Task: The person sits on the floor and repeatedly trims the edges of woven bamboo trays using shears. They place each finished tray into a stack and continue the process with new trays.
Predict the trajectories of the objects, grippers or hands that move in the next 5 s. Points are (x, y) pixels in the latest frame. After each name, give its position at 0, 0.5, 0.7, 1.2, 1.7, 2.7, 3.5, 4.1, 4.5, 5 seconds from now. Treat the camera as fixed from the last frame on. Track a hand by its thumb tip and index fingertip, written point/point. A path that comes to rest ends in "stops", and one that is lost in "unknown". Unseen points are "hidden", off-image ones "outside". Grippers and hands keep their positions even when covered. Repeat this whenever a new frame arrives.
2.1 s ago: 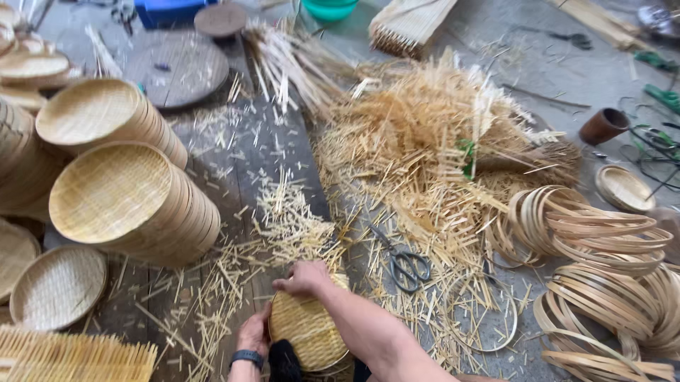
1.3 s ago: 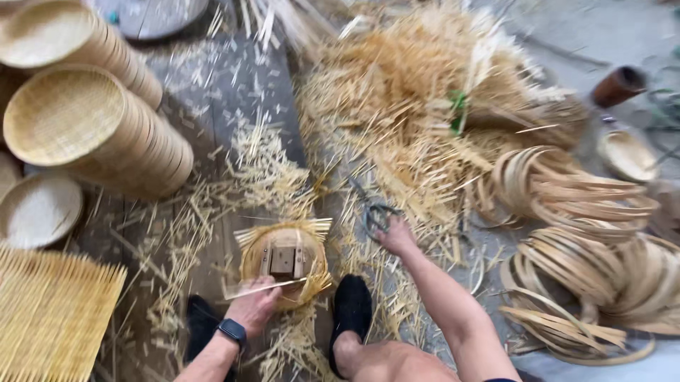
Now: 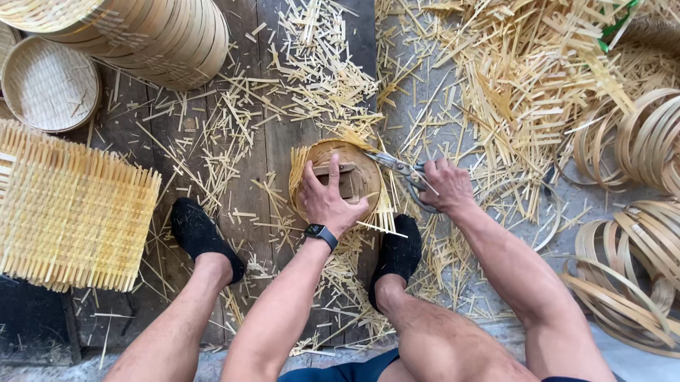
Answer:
large metal shears: (406, 172) (394, 164) (408, 164) (402, 166) (391, 161) (408, 168) (406, 166) (385, 164) (473, 155) (469, 162)
round woven bamboo tray: (339, 185) (348, 188) (340, 185) (339, 185) (344, 190) (339, 189) (335, 192) (340, 197) (343, 196) (352, 203)
round wooden mold with handle: (340, 184) (349, 187) (342, 184) (341, 185) (345, 190) (340, 189) (335, 192) (340, 197) (343, 197) (352, 203)
left hand: (365, 200)/(335, 151) (358, 223)/(366, 167) (370, 186)/(323, 150) (363, 203)/(357, 164) (352, 218)/(368, 188) (354, 211)/(330, 157) (365, 205)/(343, 166) (352, 226)/(368, 188) (337, 155)/(333, 137) (365, 166)/(359, 161)
right hand: (418, 182)/(431, 175) (420, 175)/(434, 162) (426, 174)/(433, 166) (415, 173)/(433, 164) (424, 159)/(430, 157) (427, 165)/(428, 161) (418, 176)/(426, 163) (421, 175)/(421, 159) (462, 176)/(491, 162) (383, 193)/(387, 195)

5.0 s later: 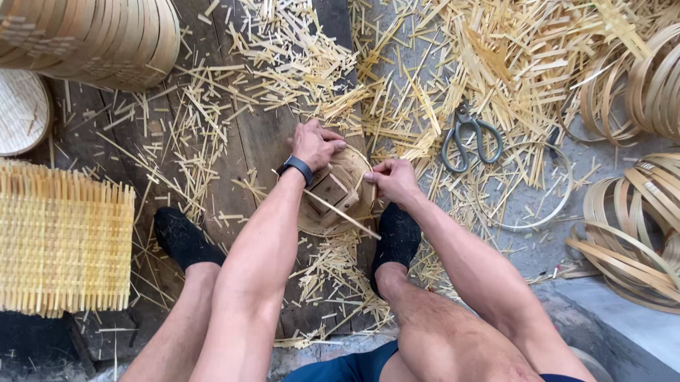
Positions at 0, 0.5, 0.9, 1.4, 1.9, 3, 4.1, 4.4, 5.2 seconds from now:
round woven bamboo tray: (331, 190) (319, 190) (321, 201) (325, 183) (320, 181) (288, 170) outside outside outside
round wooden mold with handle: (331, 190) (319, 192) (319, 201) (320, 185) (315, 186) (382, 167) (426, 173) (429, 178) (301, 175)
left hand: (345, 146)/(339, 140) (281, 170)/(275, 169) (282, 187)/(275, 185) (302, 210)/(305, 206) (314, 218)/(308, 208) (226, 147)/(238, 179) outside outside (167, 179)/(140, 159)
right hand: (367, 173)/(372, 173) (413, 147)/(403, 149) (362, 191)/(362, 189) (363, 195)/(366, 199) (356, 200)/(356, 201) (403, 178)/(408, 146) (421, 165)/(465, 146) (426, 169)/(470, 148) (367, 166)/(357, 172)

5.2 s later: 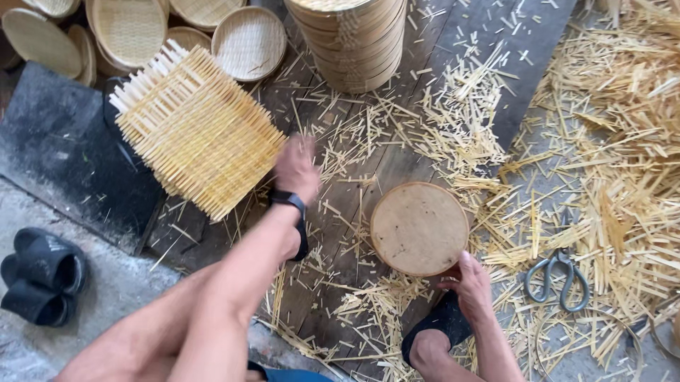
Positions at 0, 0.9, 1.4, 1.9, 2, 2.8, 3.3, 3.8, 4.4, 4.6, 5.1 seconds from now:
woven bamboo mat: (199, 127) (423, 225) (415, 223) (437, 223) stops
thin bamboo hoop: (586, 351) (586, 351) (586, 351) (633, 381) outside (525, 247) (509, 257) (473, 340) (473, 251) (466, 241) (448, 210)
left hand: (313, 169)/(308, 145) (403, 299)/(424, 282) (361, 219)/(358, 213) (362, 192)/(344, 168) (369, 190)/(355, 165) (449, 157)/(437, 183) (429, 203)/(451, 201) (460, 189)/(444, 244) (413, 169)/(418, 187) (414, 163)/(410, 184) (376, 174)/(388, 169)
right hand: (463, 255)/(447, 255) (460, 259)/(465, 256) (451, 258)/(458, 257) (563, 377)/(563, 376) outside (620, 201)/(613, 238) (588, 221)/(618, 200) (454, 248)/(465, 242) (572, 228)/(529, 227) (553, 226)/(516, 233) (499, 227)/(505, 219)

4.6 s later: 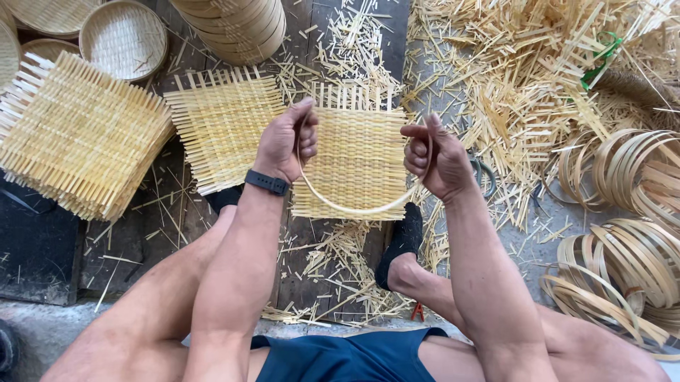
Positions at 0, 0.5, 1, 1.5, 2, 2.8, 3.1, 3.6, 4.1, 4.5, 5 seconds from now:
woven bamboo mat: (350, 161) (350, 161) (350, 161) (350, 161) (350, 161) (352, 139) (347, 143) (340, 143) (337, 163) (333, 166) (337, 157)
thin bamboo hoop: (364, 149) (347, 134) (339, 163) (338, 161) (339, 162) (348, 140) (342, 144) (338, 136) (339, 150) (336, 155) (339, 143)
left hand: (303, 101)/(306, 124) (275, 129)/(286, 121) (294, 164)/(291, 160) (293, 168)/(287, 162) (294, 173)/(289, 166) (347, 115)/(346, 111) (344, 118)/(344, 112) (344, 118)/(338, 121) (341, 123)/(327, 139) (338, 128)/(326, 140) (301, 135)/(295, 138)
right hand: (434, 120)/(409, 138) (399, 143)/(402, 135) (383, 160)/(385, 152) (380, 155)/(383, 152) (382, 157)/(385, 155) (329, 194)/(318, 158) (322, 212)/(320, 166) (343, 148)/(336, 133) (356, 130)/(355, 142) (361, 125)/(357, 149) (309, 123)/(322, 129)

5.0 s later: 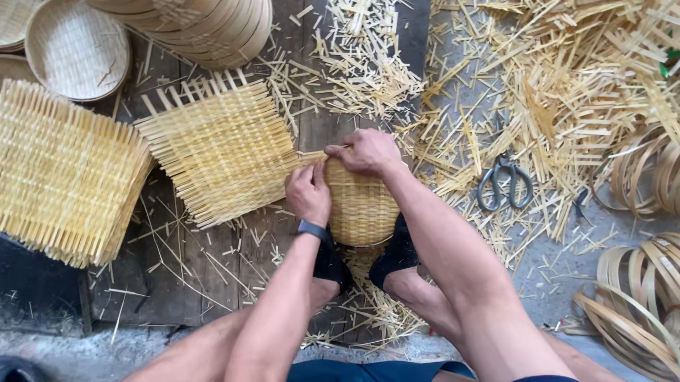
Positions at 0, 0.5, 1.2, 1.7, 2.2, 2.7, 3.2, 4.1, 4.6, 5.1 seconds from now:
large metal shears: (504, 173) (504, 173) (524, 175) (498, 199) (510, 222) (453, 196) (442, 180) (465, 173) (447, 175) (437, 167)
round wooden mold with handle: hidden hidden (389, 191) (381, 184) (377, 177) (378, 173) (381, 175) (383, 180) (384, 184) (385, 188)
woven bamboo mat: (359, 195) (370, 199) (391, 193) (382, 185) (377, 178) (376, 174) (379, 176) (381, 180) (382, 184) (385, 187)
thin bamboo hoop: (359, 196) (370, 199) (390, 193) (381, 185) (377, 178) (377, 174) (381, 176) (382, 180) (383, 184) (385, 188)
left hand: (317, 161)/(310, 160) (339, 158)/(331, 160) (359, 220)/(369, 214) (389, 195)/(390, 151) (387, 188)/(399, 152) (382, 185)/(399, 150) (411, 173)/(369, 149) (409, 197)/(385, 151) (404, 199)/(376, 155) (397, 211)/(383, 158)
right hand: (325, 150)/(341, 149) (358, 134)/(363, 133) (505, 199)/(536, 182) (491, 222)/(508, 207) (485, 231)/(483, 239) (435, 209)/(441, 221) (457, 192)/(468, 189) (467, 185)/(488, 178) (452, 188)/(476, 176) (457, 179)/(471, 170)

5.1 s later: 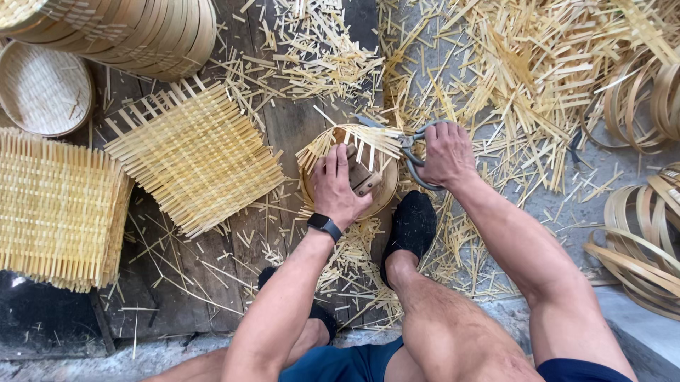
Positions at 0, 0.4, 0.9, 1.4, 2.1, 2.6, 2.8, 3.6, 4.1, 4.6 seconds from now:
large metal shears: (406, 143) (397, 140) (394, 140) (411, 143) (402, 143) (403, 145) (416, 148) (485, 131) (477, 137) (477, 137)
woven bamboo mat: (350, 173) (348, 175) (344, 173) (345, 173) (352, 174) (350, 174) (344, 175) (352, 179) (362, 179) (354, 185)
left hand: (368, 195)/(341, 144) (360, 202)/(357, 144) (361, 190)/(321, 149) (342, 201)/(347, 146) (372, 196)/(332, 144) (356, 205)/(345, 142) (342, 206)/(354, 148) (347, 135)/(332, 126) (369, 136)/(361, 130) (321, 171)/(314, 165)
right hand: (428, 153)/(441, 141) (427, 146)/(439, 138) (416, 153)/(433, 146) (429, 149)/(442, 145) (416, 155)/(435, 138) (423, 152)/(438, 143) (429, 151)/(443, 140) (474, 147)/(484, 145) (399, 164)/(402, 167) (395, 187)/(397, 190)

